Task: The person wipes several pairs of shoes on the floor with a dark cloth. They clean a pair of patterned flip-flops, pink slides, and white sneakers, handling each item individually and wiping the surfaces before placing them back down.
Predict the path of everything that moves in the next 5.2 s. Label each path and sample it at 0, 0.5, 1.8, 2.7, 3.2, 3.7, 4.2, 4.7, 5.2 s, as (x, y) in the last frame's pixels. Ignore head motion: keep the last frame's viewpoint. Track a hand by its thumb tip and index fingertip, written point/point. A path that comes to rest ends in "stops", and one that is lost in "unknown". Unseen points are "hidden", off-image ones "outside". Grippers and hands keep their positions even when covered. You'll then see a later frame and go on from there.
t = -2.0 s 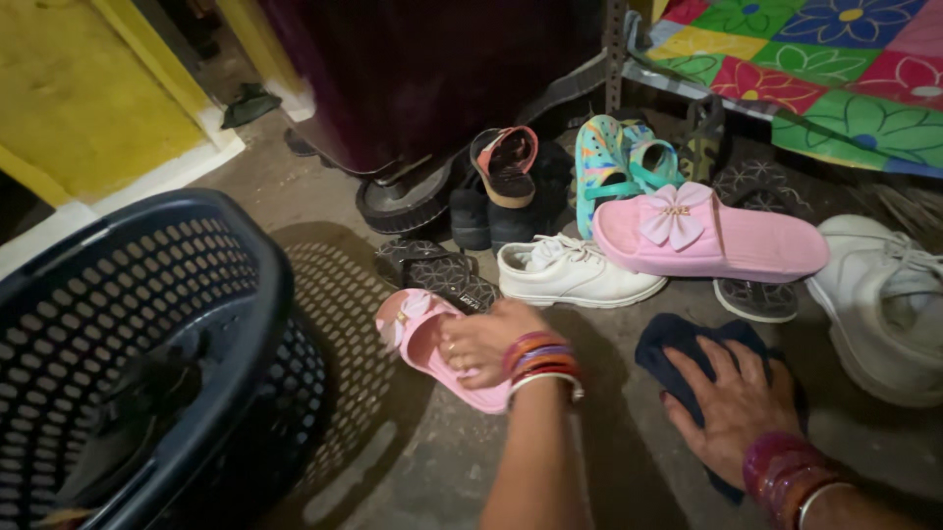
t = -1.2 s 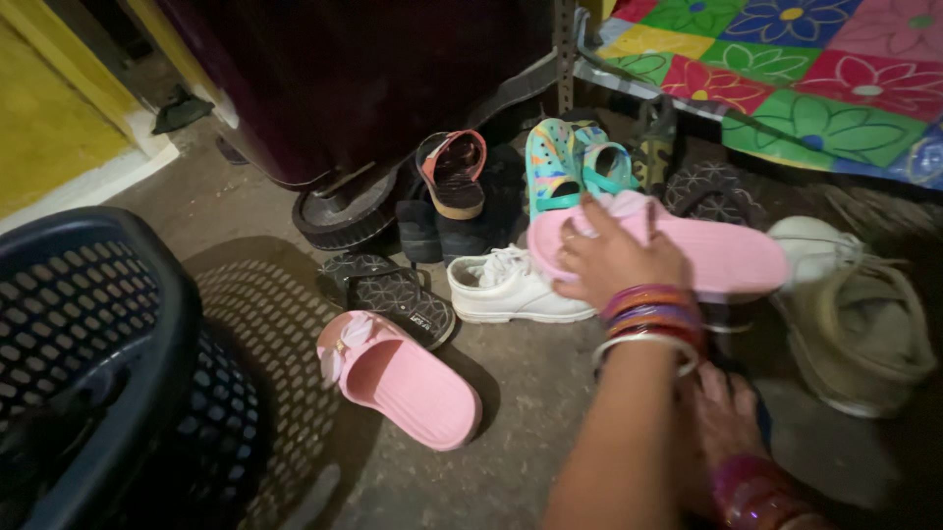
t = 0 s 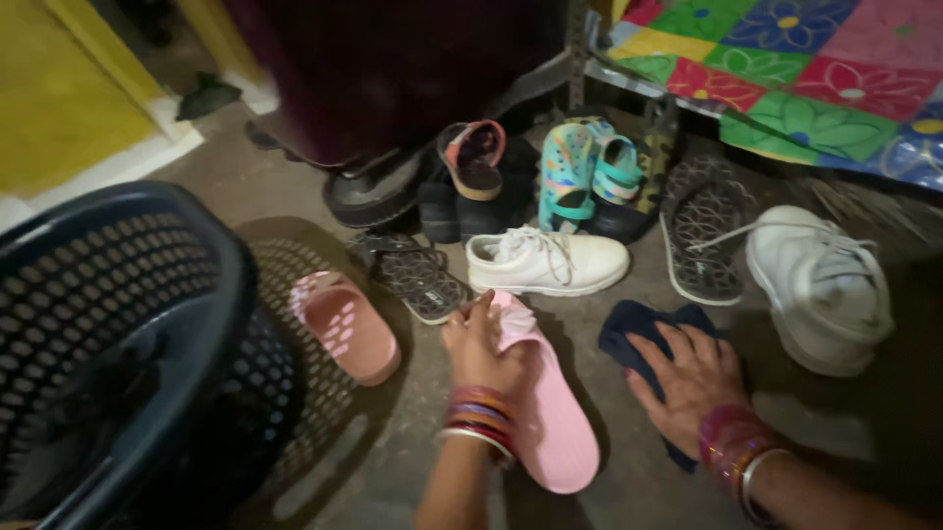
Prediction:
pink slide with bow: (542, 395) (548, 384) (573, 409) (558, 402) (558, 393) (567, 403) (573, 401) (563, 393) (575, 411)
dark navy cloth: (659, 353) (645, 359) (529, 327) (523, 332) (540, 342) (545, 338) (538, 335) (540, 357) (537, 341)
left hand: (523, 342)/(487, 291) (531, 387)/(471, 340) (524, 382)/(479, 348) (505, 378)/(427, 368) (499, 373)/(440, 361) (513, 386)/(442, 361) (525, 384)/(471, 358) (532, 390)/(475, 359) (520, 389)/(471, 349)
right hand: (633, 377)/(634, 330) (630, 364)/(619, 333) (482, 342)/(477, 325) (470, 337)/(465, 326) (499, 390)/(477, 358) (470, 357)/(471, 330) (477, 334)/(486, 324) (492, 361)/(485, 327) (475, 318)/(481, 307)

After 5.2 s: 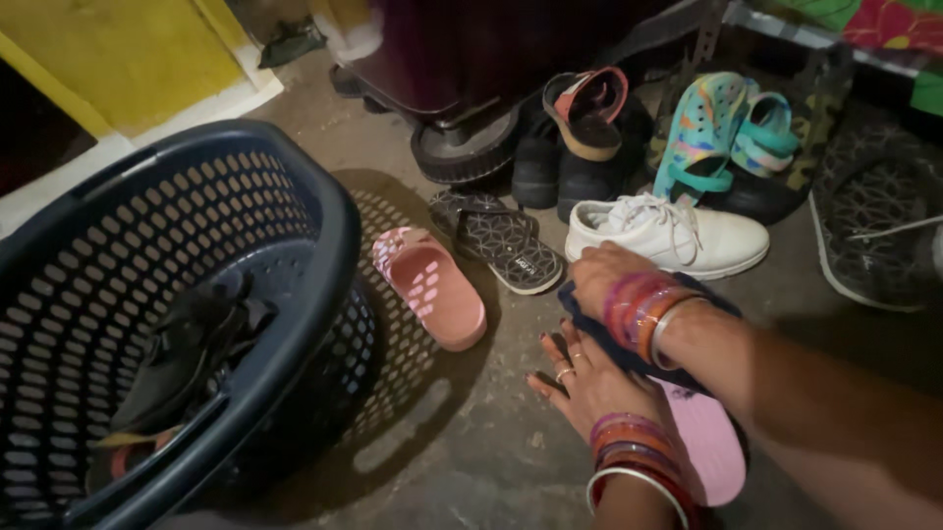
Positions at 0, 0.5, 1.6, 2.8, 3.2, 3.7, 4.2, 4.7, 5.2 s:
pink slide with bow: (687, 405) (672, 384) (661, 380) (658, 370) (654, 354) (641, 353) (649, 366) (650, 360) (640, 375)
dark navy cloth: (645, 324) (680, 350) (693, 332) (720, 411) (671, 358) (658, 343) (671, 360) (677, 419) (693, 454)
left hand: (628, 372)/(572, 324) (618, 361)/(575, 321) (628, 381)/(575, 305) (625, 367)/(573, 307) (629, 379)/(604, 299) (608, 347)/(607, 294) (616, 330)/(614, 307) (611, 330)/(610, 304) (602, 326)/(609, 313)
right hand: (576, 291)/(581, 280) (636, 359)/(613, 317) (673, 318)/(656, 270) (728, 396)/(730, 383) (680, 399)/(680, 354) (648, 430)/(622, 379) (629, 375)/(620, 363) (678, 471)/(662, 431) (629, 379)/(625, 373)

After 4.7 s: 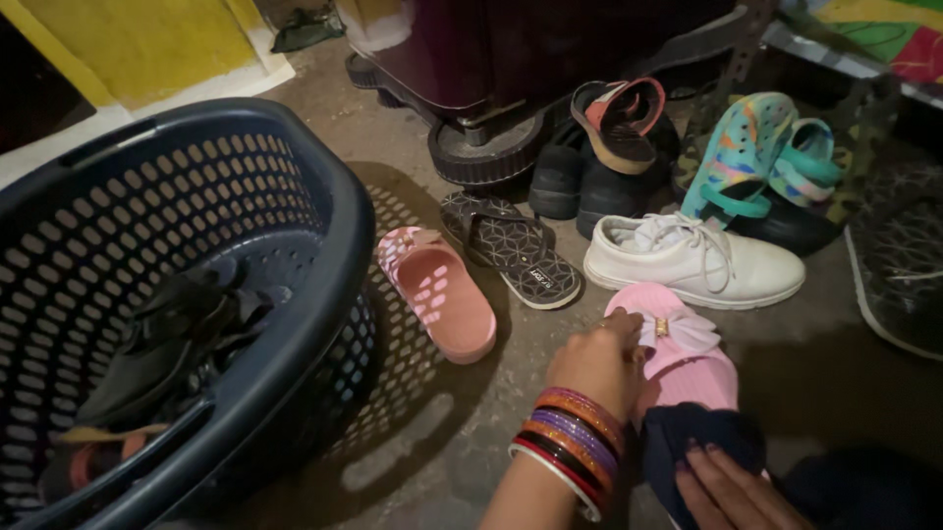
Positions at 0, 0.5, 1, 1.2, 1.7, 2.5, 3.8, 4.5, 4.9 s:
pink slide with bow: (684, 389) (670, 404) (683, 395) (675, 408) (678, 405) (675, 415) (682, 402) (676, 410) (680, 400)
dark navy cloth: (698, 450) (715, 490) (695, 444) (701, 449) (693, 423) (719, 499) (686, 413) (728, 506) (700, 433)
left hand: (641, 352)/(641, 324) (631, 347)/(639, 333) (656, 352)/(642, 319) (654, 352)/(640, 318) (637, 348)/(644, 326) (627, 336)/(640, 324) (641, 344)/(645, 336) (638, 350)/(641, 337) (638, 331)/(648, 325)
right hand: (697, 506)/(681, 462) (649, 403)/(643, 395) (699, 515)/(676, 449) (680, 423)/(644, 384) (701, 508)/(669, 433) (599, 410)/(607, 345) (624, 483)/(652, 384) (628, 435)/(656, 387) (622, 470)/(650, 348)

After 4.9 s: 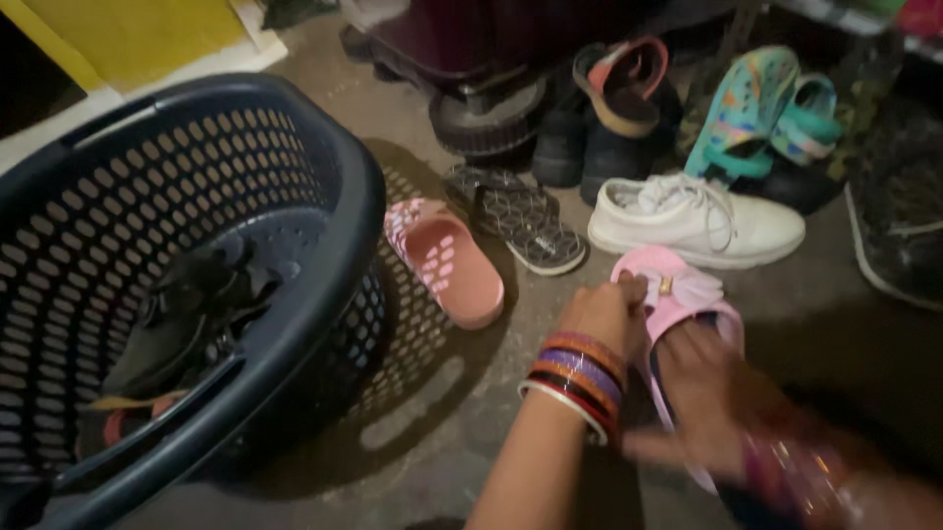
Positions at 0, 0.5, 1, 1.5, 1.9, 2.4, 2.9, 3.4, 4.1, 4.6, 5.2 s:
dark navy cloth: (703, 397) (692, 398) (738, 468) (709, 430) (737, 459) (726, 443) (747, 475) (703, 405) (732, 459) (715, 436) (718, 452)
right hand: (627, 437)/(653, 318) (671, 485)/(682, 377) (641, 446)/(654, 344) (705, 505)/(689, 404) (619, 414)/(623, 328) (730, 509)/(709, 422) (689, 391)/(661, 367) (700, 505)/(691, 400) (620, 372)/(613, 326) (715, 522)/(708, 423) (614, 372)/(640, 313)

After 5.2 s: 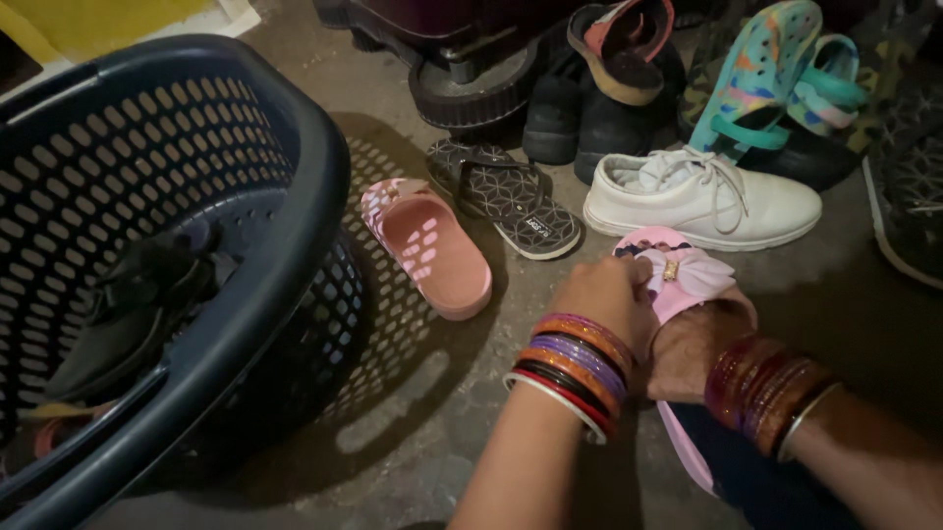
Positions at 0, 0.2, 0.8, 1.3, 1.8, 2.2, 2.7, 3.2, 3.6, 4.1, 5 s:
pink slide with bow: (690, 359) (690, 354) (692, 349) (689, 354) (706, 358) (628, 356) (536, 348) stops
dark navy cloth: (729, 453) (735, 461) (700, 380) (723, 452) (728, 427) (839, 362) (789, 321) (775, 324) (807, 322) (832, 272) (700, 225)
white lace-up sneaker: (701, 200) (701, 200) (701, 200) (701, 200) (701, 200) (701, 200) (701, 200) (716, 212) (735, 285) (740, 311) (757, 342)
left hand: (641, 296)/(648, 293) (644, 294)/(649, 283) (644, 295)/(643, 286) (644, 308)/(648, 283) (687, 331)/(639, 275) (567, 280)/(573, 235) (634, 250)/(624, 176) (695, 205)/(679, 185) (746, 276)/(729, 268) (740, 330)/(704, 294) (707, 265)/(690, 305)
right hand: (616, 366)/(644, 300) (631, 397)/(657, 328) (647, 473)/(677, 349) (623, 367)/(647, 308) (743, 473)/(711, 432) (877, 439)/(820, 348) (787, 355)/(778, 284) (769, 361)/(751, 326) (800, 372)/(790, 324) (859, 232)/(869, 188) (704, 226)/(706, 190)

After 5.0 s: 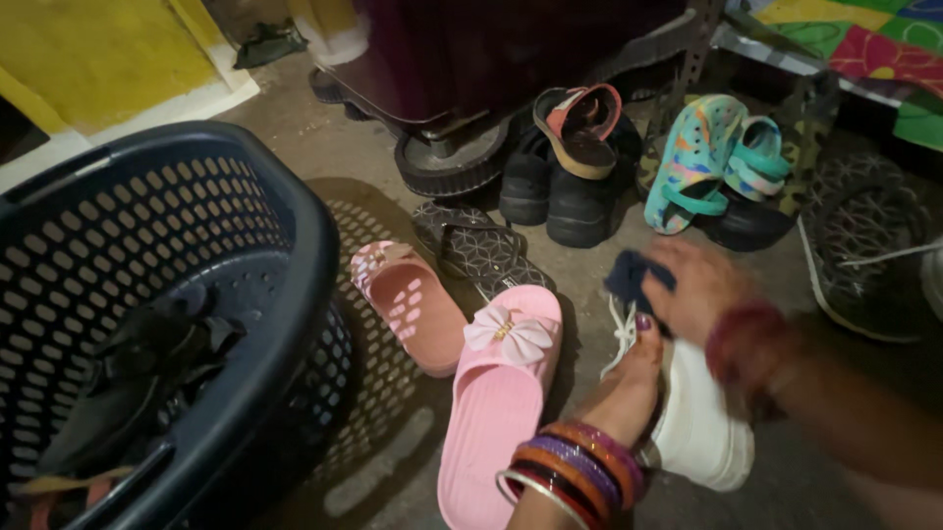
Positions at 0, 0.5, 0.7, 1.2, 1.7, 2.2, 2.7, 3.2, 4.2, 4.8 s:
dark navy cloth: (644, 280) (690, 368) (696, 400) (638, 269) (694, 379) (641, 267) (706, 379) (648, 266) (655, 271) (662, 263)
white lace-up sneaker: (693, 386) (675, 344) (677, 341) (698, 373) (683, 355) (701, 373) (688, 358) (705, 361) (673, 342) (665, 341)
left hand: (646, 319)/(640, 351) (624, 303)/(668, 330) (621, 292)/(630, 313) (656, 309)/(649, 340) (634, 301)/(677, 334) (663, 306)/(659, 351) (651, 316)/(658, 350) (737, 397)/(710, 345) (677, 375)/(678, 355) (674, 379)/(681, 348)
right hand: (647, 281)/(647, 249) (701, 416)/(695, 348) (704, 447)/(679, 358) (640, 272)/(633, 242) (703, 415)/(690, 353) (642, 277)/(636, 250) (707, 416)/(708, 357) (640, 260)/(642, 239) (656, 271)/(665, 254) (668, 259)/(670, 238)

